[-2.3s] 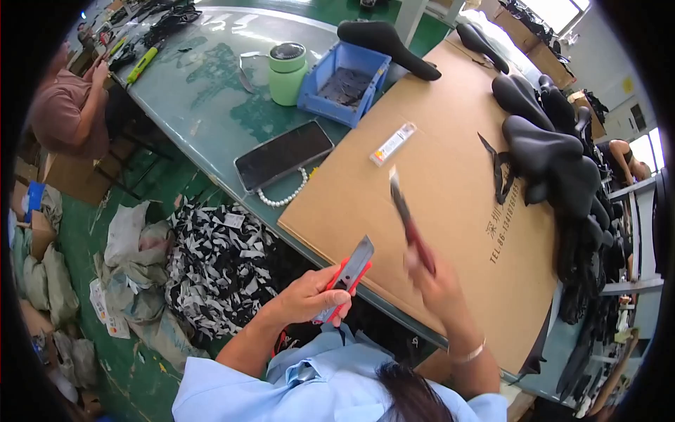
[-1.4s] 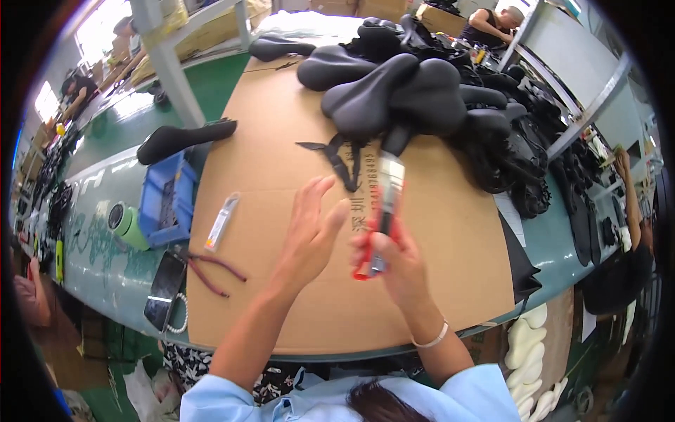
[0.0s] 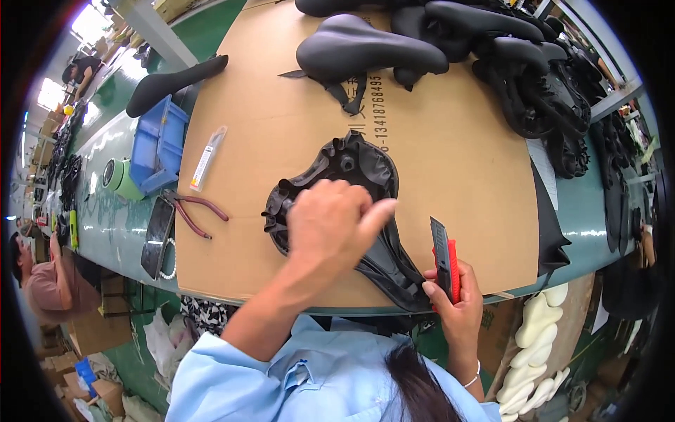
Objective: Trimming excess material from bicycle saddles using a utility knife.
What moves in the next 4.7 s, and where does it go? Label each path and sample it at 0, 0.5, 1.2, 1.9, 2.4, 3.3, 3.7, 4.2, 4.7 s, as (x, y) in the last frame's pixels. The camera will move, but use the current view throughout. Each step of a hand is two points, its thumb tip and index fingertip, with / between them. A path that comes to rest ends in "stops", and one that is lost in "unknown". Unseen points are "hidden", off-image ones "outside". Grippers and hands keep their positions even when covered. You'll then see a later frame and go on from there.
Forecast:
red utility knife: (446, 264) (420, 240) (440, 304) (414, 316) (426, 315) (425, 308) (370, 341) (396, 203) (398, 261)
black bicycle saddle: (353, 216) (347, 217) (347, 221) (358, 208) (360, 209) (353, 240) (361, 241) (342, 231) (323, 236)
left hand: (380, 211)/(355, 206) (379, 221)/(370, 223) (377, 237)/(370, 234) (295, 180)/(307, 188) (353, 257)/(358, 246) (388, 258)/(383, 245) (391, 212)/(386, 204) (326, 246)/(307, 230) (367, 258)/(363, 263)
right hand: (428, 283)/(442, 260) (421, 268)/(434, 220) (440, 324)/(437, 285) (413, 345)/(435, 315) (423, 332)/(443, 304) (437, 312)/(442, 277) (389, 352)/(385, 315) (391, 223)/(398, 202) (423, 291)/(408, 250)

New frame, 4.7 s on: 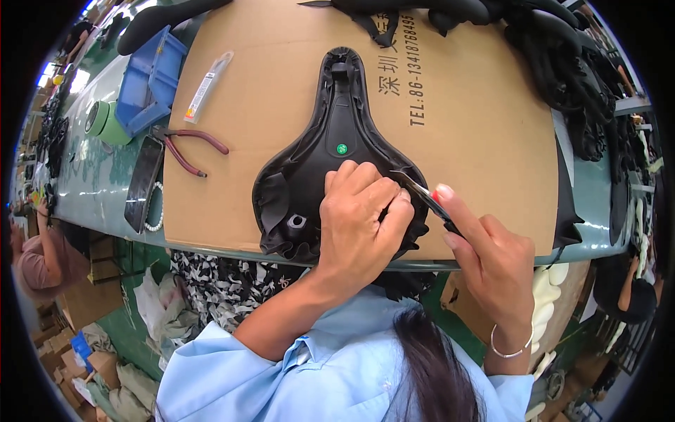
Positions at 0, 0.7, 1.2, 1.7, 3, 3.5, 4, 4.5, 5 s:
red utility knife: (435, 205) (455, 171) (440, 195) (435, 189) (477, 193) (450, 245) (427, 290) (543, 160) (542, 129)
black bicycle saddle: (340, 174) (325, 148) (346, 165) (331, 157) (360, 203) (354, 249) (372, 240) (371, 179) hidden
long black trim strip: hidden hidden (488, 0) (353, 58) (343, 129) (303, 72) (143, 156) (263, 159) (263, 159)
left hand: (399, 198)/(393, 204) (407, 133)/(392, 125) outside/(433, 13) (377, 142)/(377, 128) (295, 107)/(314, 134) (258, 3)/(266, 52) (68, 196)/(93, 171) (356, 115)/(357, 114) outside
right hand: (458, 242)/(450, 191) (468, 196)/(462, 147) (435, 222)/(456, 175) (445, 214)/(446, 164) (481, 213)/(476, 168) (459, 275)/(453, 219) (422, 311)/(447, 270) (511, 176)/(543, 138) (518, 120)/(527, 106)

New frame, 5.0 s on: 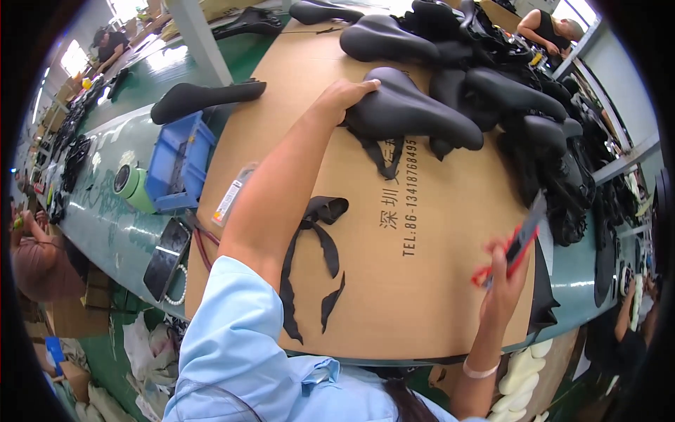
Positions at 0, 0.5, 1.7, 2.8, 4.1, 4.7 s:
red utility knife: (517, 248) (491, 281) (421, 327) (445, 382) (404, 367) (423, 327)
black bicycle saddle: (406, 111) (379, 249) (361, 284) (368, 291) (373, 301) (356, 311)
left hand: (373, 82)/(358, 94) (326, 232)/(355, 215) (383, 306)/(372, 305) (378, 409)/(385, 397) (408, 311)/(400, 303) (347, 238)/(352, 223)
right hand: (495, 245)/(507, 226) (475, 294)/(484, 268) (425, 340)/(429, 306) (433, 394)/(457, 366) (411, 372)/(413, 337) (413, 333)/(416, 318)

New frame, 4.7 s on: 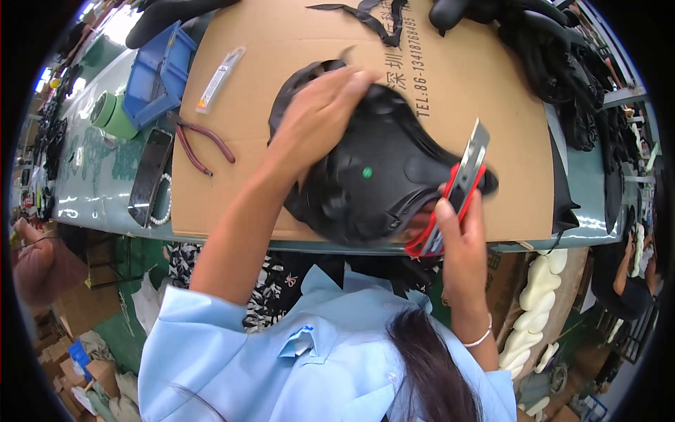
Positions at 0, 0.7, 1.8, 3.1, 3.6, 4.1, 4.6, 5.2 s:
red utility knife: (456, 195) (480, 216) (446, 175) (455, 185) (434, 229) (466, 177) (453, 227) (447, 169)
black bicycle saddle: (374, 169) (384, 160) (352, 142) (367, 133) (351, 126) (350, 200) (339, 181) (346, 226)
long black trim strip: hidden hidden hidden hidden (406, 81) (370, 122) (282, 80) hidden
left hand: (355, 78)/(357, 75) (432, 191)/(420, 196) (415, 115)/(398, 122) (425, 125)/(414, 111) (400, 64)/(391, 65) (372, 101)/(359, 129) (277, 9)/(297, 27) (365, 180)/(361, 174)
right hand: (446, 200)/(444, 187) (483, 237)/(495, 188) (450, 204)/(453, 154) (463, 207)/(459, 160) (435, 244)/(445, 203) (474, 196)/(457, 151) (467, 262)/(465, 202) (464, 205)/(444, 144)

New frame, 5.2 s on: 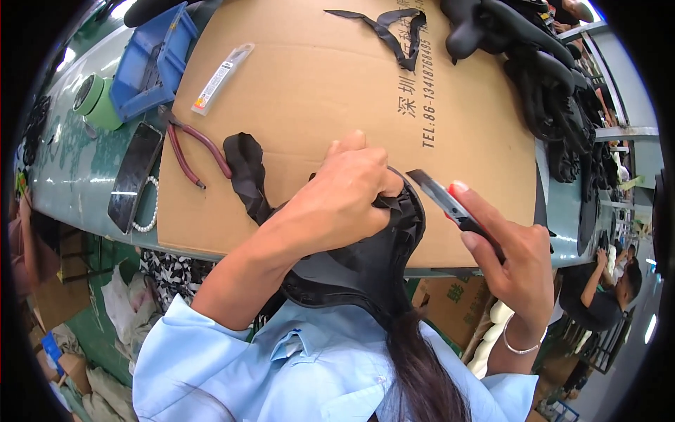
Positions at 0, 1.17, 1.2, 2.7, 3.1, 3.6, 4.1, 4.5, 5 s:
red utility knife: (451, 207) (457, 186) (466, 184) (484, 260) (489, 238) (461, 213) (471, 268) (462, 294) (455, 267)
black bicycle saddle: (353, 253) (376, 228) (387, 222) hidden hidden hidden hidden hidden hidden
black bicycle saddle: (469, 28) (469, 28) (469, 28) (416, 169) (416, 170) (422, 167) (436, 172) (439, 175) (429, 170)
left hand: (370, 207)/(368, 201) (293, 170)/(284, 109) (316, 181)/(306, 115) (339, 132)/(336, 122) (455, 179)/(441, 174) (447, 181)/(435, 185) (467, 193)/(457, 190) (485, 219)/(466, 228) (420, 206)/(417, 199)
right hand: (462, 240)/(454, 185) (430, 212)/(445, 190) (437, 205)/(453, 184) (461, 265)/(475, 247) (484, 250)/(492, 229) (467, 234)/(477, 197) (478, 291)/(485, 256) (465, 304)/(479, 271) (451, 291)/(468, 258)

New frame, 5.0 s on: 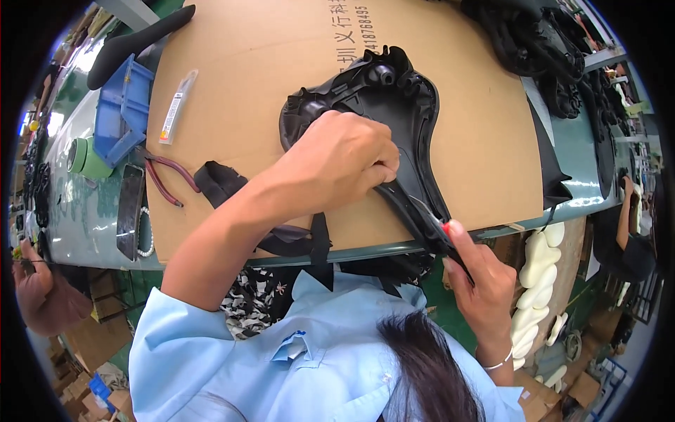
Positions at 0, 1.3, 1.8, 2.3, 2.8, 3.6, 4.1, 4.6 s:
red utility knife: (445, 234) (449, 213) (457, 203) (421, 126) (407, 183) (407, 144) (392, 190) (393, 179)
black bicycle saddle: (374, 132) (375, 141) (353, 146) (320, 173) (321, 179) (277, 163) (295, 104) (281, 149)
thin black trim strip: hidden (441, 119) (380, 63) (265, 139) (265, 139) hidden hidden hidden
left hand: (384, 174)/(381, 168) (430, 129)/(419, 128) (387, 58)/(374, 52) (384, 168)/(354, 180) (372, 179)/(368, 187) (351, 120)/(329, 115) outside/(248, 12) (346, 121)/(325, 118)
right hand: (449, 262)/(454, 220) (457, 204)/(441, 173) (437, 217)/(434, 190) (408, 155)/(410, 125) (452, 222)/(419, 167) (419, 169)/(399, 127) (391, 221)/(405, 169) (401, 199)/(392, 156)

